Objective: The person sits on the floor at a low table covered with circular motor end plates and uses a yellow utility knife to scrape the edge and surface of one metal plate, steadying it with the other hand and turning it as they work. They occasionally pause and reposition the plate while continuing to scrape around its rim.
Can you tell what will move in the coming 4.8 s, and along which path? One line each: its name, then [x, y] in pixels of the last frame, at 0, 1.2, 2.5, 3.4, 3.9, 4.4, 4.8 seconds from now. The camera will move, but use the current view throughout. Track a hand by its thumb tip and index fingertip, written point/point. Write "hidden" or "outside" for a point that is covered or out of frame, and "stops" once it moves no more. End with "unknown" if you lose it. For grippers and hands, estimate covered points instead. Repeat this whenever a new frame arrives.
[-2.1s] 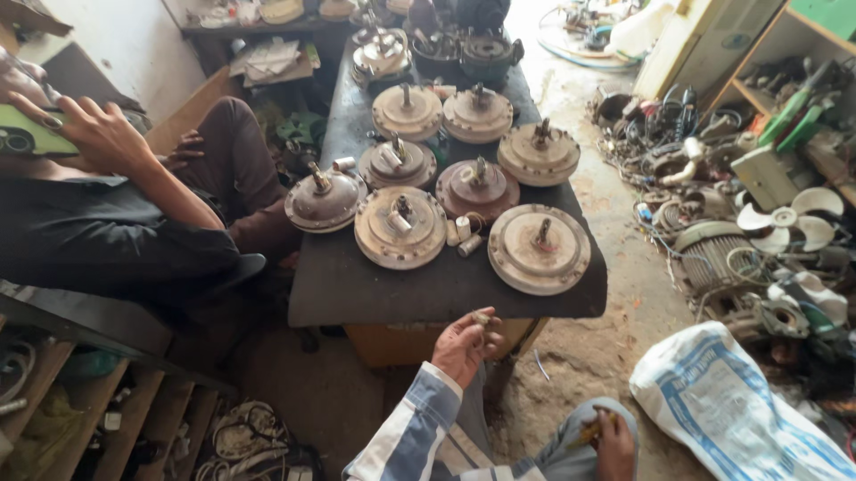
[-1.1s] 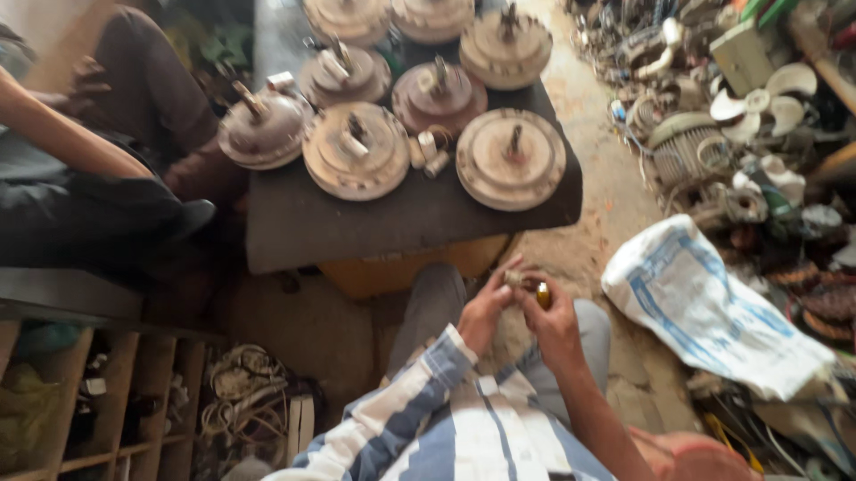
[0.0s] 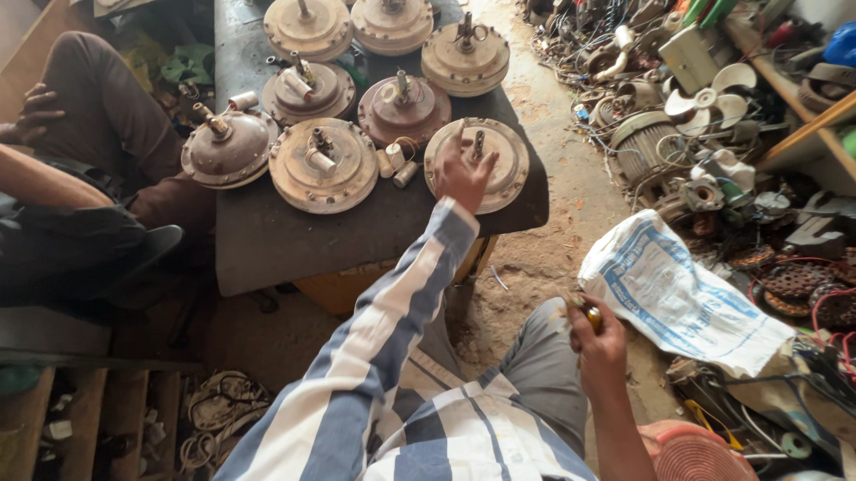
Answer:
yellow-handled screwdriver: [593, 315] [609, 316] [502, 159] [503, 155] [506, 152] [569, 182] [521, 187]
left hand: [493, 155]/[463, 124] [477, 146]/[481, 107] [473, 162]/[455, 123] [475, 161]/[455, 120] [474, 162]/[455, 125] stops
right hand: [574, 311]/[574, 299] [588, 312]/[591, 298] [483, 157]/[491, 145] [482, 152]/[489, 139] [482, 153]/[499, 136] [576, 155]/[567, 171] [513, 187]/[518, 175]

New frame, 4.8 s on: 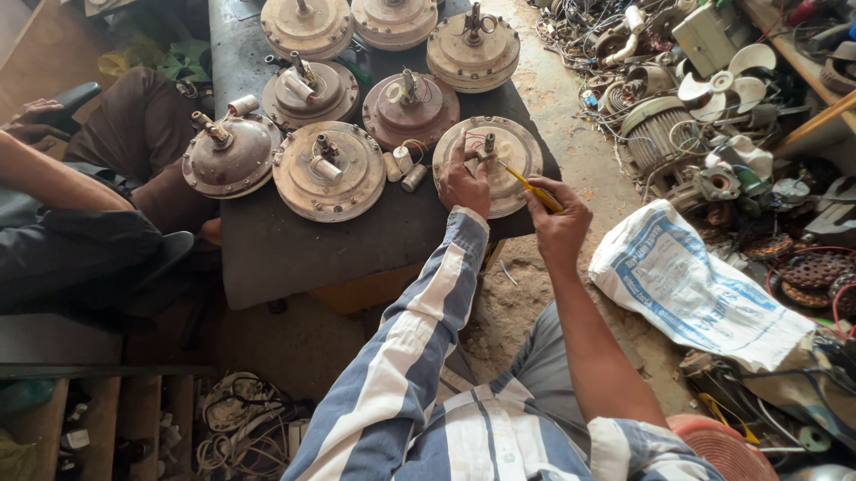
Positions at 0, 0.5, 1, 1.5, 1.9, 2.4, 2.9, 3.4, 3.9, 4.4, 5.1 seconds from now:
yellow-handled screwdriver: [535, 191] [531, 187] [530, 187] [529, 184] [527, 180] [527, 173] [520, 168] stops
right hand: [526, 191]/[532, 178] [520, 187]/[525, 174] [521, 187]/[526, 175] [523, 181]/[528, 176] [519, 172]/[525, 171] [516, 169]/[522, 163] [520, 165]/[523, 165] [518, 164]/[520, 168] [516, 166]/[516, 163] [512, 169]/[513, 165] [509, 171]/[511, 159]

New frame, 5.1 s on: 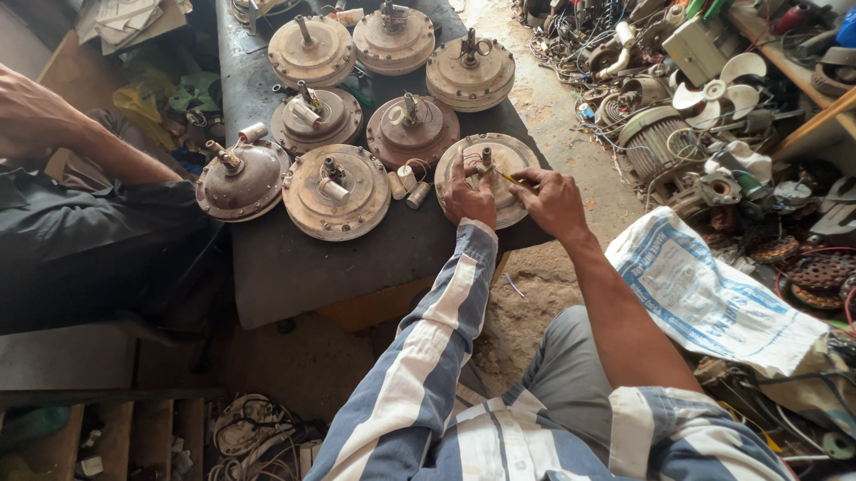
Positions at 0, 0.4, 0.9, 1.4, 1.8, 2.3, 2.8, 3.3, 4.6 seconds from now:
yellow-handled screwdriver: [519, 183] [517, 182] [518, 182] [515, 179] [518, 182] [583, 309] [560, 347] [561, 347] [567, 352]
left hand: [488, 176]/[460, 149] [487, 176]/[459, 147] [487, 177]/[458, 147] [484, 177]/[456, 147] [485, 177]/[456, 147] [506, 204]/[479, 167] [511, 230]/[505, 188] [510, 250]/[522, 206] [335, 224]/[295, 199]
right hand: [511, 185]/[512, 174] [515, 177]/[513, 179] [510, 187]/[513, 174] [513, 181]/[514, 173] [520, 183]/[518, 176] [573, 303]/[572, 303] [554, 343]/[553, 338] stops

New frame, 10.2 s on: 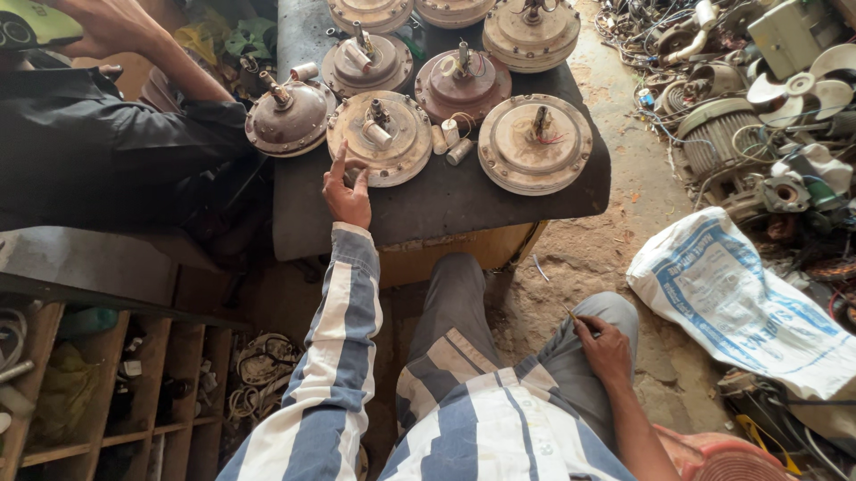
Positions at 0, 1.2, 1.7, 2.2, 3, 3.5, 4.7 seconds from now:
left hand: [369, 171]/[346, 139] [363, 173]/[346, 140] [369, 169]/[347, 138] [384, 173]/[358, 138] [405, 169]/[392, 135] stops

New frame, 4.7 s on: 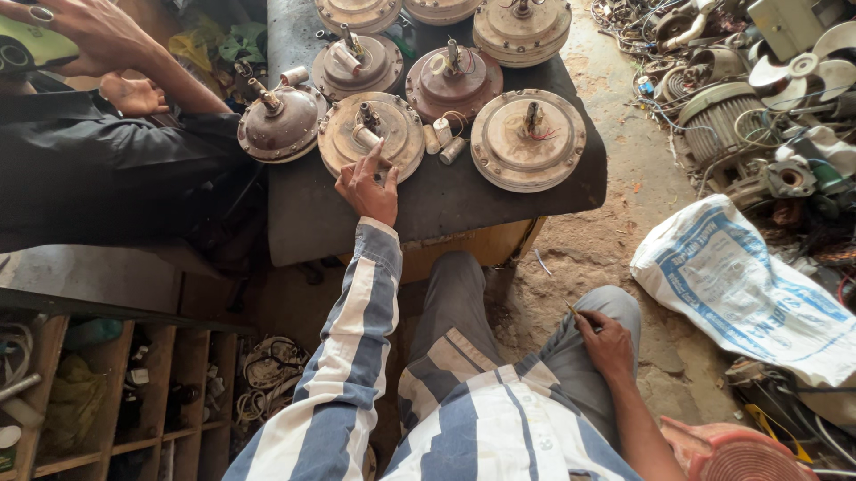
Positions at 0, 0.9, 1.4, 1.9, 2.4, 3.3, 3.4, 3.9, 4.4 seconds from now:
yellow-handled screwdriver: [583, 321] [588, 318] [522, 241] [412, 142] [405, 142] [403, 135] stops
left hand: [398, 171]/[383, 139] [392, 175]/[373, 146] [395, 181]/[316, 157] [401, 184]/[321, 158] stops
right hand: [578, 316]/[580, 312] [579, 318]/[580, 310] [520, 248]/[530, 220] [411, 150]/[405, 112] [401, 153]/[395, 111] [389, 146]/[391, 105] [393, 147]/[388, 106] [391, 149]/[378, 108] [387, 144]/[384, 104]

